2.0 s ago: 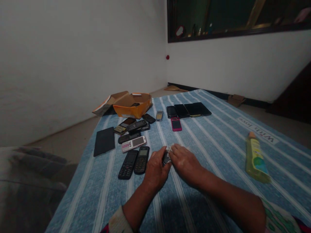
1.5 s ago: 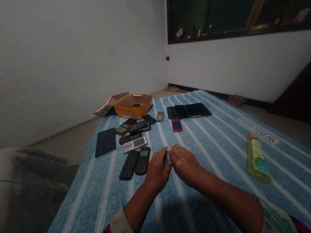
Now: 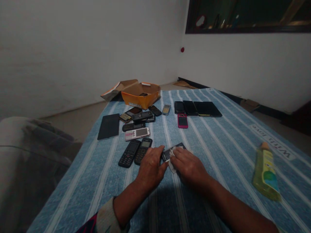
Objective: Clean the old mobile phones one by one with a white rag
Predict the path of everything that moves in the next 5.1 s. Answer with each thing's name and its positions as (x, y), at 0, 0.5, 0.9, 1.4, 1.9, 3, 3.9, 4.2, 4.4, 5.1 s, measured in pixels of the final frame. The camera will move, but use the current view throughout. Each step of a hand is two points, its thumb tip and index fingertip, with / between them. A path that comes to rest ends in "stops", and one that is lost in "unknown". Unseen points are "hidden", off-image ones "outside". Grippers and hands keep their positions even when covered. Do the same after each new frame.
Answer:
white rag: (173, 159) (173, 159) (168, 158) (167, 164) (167, 163) (172, 166) (173, 167) (180, 163) (187, 155) (183, 170)
left hand: (164, 160)/(165, 147) (165, 160)/(166, 147) (163, 159)/(166, 146) (161, 160)/(167, 147) (161, 160)/(168, 146) (167, 160)/(169, 148) (169, 161)/(169, 147) (169, 161)/(169, 148) (169, 162)/(169, 148) (187, 178)/(185, 163)
right hand: (175, 162)/(169, 158) (177, 163)/(170, 159) (171, 166)/(164, 161) (171, 166)/(160, 158) (172, 165)/(160, 157) (178, 164)/(170, 157) (176, 168)/(171, 163) (183, 160)/(174, 157) (187, 149)/(183, 146) (180, 163)/(177, 158)

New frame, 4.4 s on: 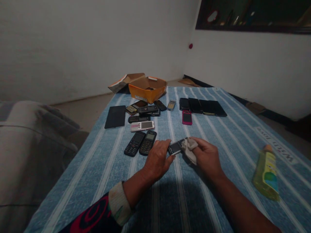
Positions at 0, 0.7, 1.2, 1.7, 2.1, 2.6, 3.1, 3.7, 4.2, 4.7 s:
white rag: (190, 150) (185, 163) (194, 170) (199, 175) (196, 165) (197, 157) (198, 149) (204, 138) (202, 134) (202, 135)
yellow-green spray bottle: (267, 173) (267, 173) (267, 173) (267, 173) (267, 173) (255, 167) (263, 162) (246, 179) (246, 179) (250, 181)
left hand: (171, 155)/(172, 142) (188, 170)/(187, 156) (188, 175)/(191, 172) (197, 181)/(198, 167) (197, 169)/(190, 167) unknown
right hand: (190, 144)/(186, 140) (183, 155)/(179, 151) (191, 167)/(189, 162) (198, 171)/(194, 158) (245, 149)/(238, 143) (250, 145)/(256, 145) (255, 142)/(278, 119) (225, 153)/(226, 129) (227, 152)/(228, 128) (230, 154)/(230, 131)

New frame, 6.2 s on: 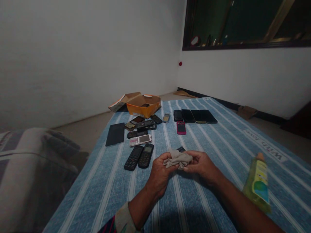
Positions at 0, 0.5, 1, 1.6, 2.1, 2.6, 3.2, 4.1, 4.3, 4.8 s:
black and silver keypad phone: (177, 152) (177, 152) (175, 158) (174, 158) (173, 158) (173, 158) (173, 159) (175, 156) stops
white rag: (178, 159) (182, 161) (182, 152) (172, 157) (176, 153) (178, 154) (176, 149) (184, 146) (176, 153) (183, 149)
left hand: (181, 166)/(177, 158) (185, 168)/(184, 160) (169, 170)/(168, 162) (168, 167)/(168, 162) (169, 166)/(168, 163) (168, 167)/(168, 163) (168, 166)/(168, 161) stops
right hand: (183, 171)/(179, 156) (182, 168)/(181, 158) (187, 153)/(182, 153) (173, 162)/(171, 160) (176, 162)/(173, 158) (178, 163)/(175, 158) (173, 159)/(171, 156) (183, 153)/(181, 149) (174, 163)/(172, 158) (184, 157)/(181, 151)

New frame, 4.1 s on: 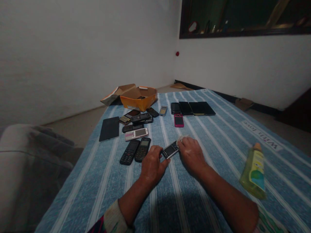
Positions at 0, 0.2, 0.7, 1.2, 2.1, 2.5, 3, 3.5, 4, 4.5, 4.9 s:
black and silver keypad phone: (173, 150) (172, 148) (172, 149) (172, 149) (172, 152) (173, 151) (172, 153) (176, 149) (179, 141) stops
white rag: (181, 139) (173, 146) (180, 142) (182, 143) (178, 141) (183, 139) (175, 144) (171, 149) (187, 136) (175, 138) (187, 134)
left hand: (166, 159)/(164, 153) (165, 158)/(165, 154) (166, 160)/(165, 153) (167, 159)/(165, 153) (167, 160)/(166, 155) (166, 160)/(166, 156) (167, 160)/(167, 156) (165, 159)/(168, 158) (169, 147)/(171, 147) stops
right hand: (181, 146)/(178, 142) (171, 156)/(169, 151) (181, 150)/(178, 144) (183, 149)/(180, 144) (174, 150)/(173, 147) (181, 146)/(179, 146) (173, 155)/(170, 152) (170, 159)/(166, 153) (188, 139)/(185, 138) (173, 149)/(169, 144) (189, 139)/(182, 135)

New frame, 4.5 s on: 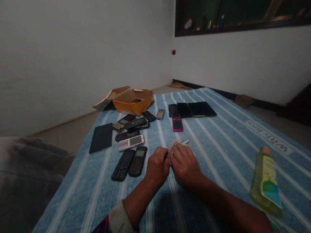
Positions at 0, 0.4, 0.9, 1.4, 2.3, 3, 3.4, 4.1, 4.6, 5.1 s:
black and silver keypad phone: (178, 146) (177, 148) (178, 147) (179, 147) (178, 151) (176, 151) (175, 152) (174, 152) (175, 152) (178, 152)
white rag: (174, 146) (188, 140) (188, 142) (187, 142) (190, 144) (185, 146) (179, 149) (175, 150) (173, 148) (174, 145)
left hand: (167, 156)/(170, 158) (168, 156)/(170, 157) (177, 151)/(176, 151) (177, 149)/(178, 153) (176, 154)/(177, 156) (177, 154)/(178, 154) (177, 154)/(178, 154) (175, 156)/(176, 153) stops
right hand: (173, 159)/(168, 153) (190, 146)/(183, 142) (191, 147)/(182, 141) (188, 147)/(182, 144) (195, 145)/(187, 144) (190, 145)/(187, 149) (184, 147)/(182, 150) (179, 148)/(179, 151) stops

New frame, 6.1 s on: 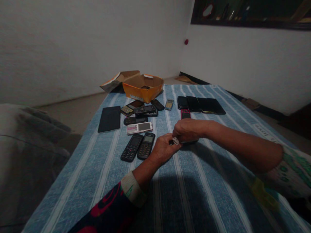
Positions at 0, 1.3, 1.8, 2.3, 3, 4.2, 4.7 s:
white rag: (176, 140) (178, 139) hidden hidden (202, 140) (181, 139) (184, 140)

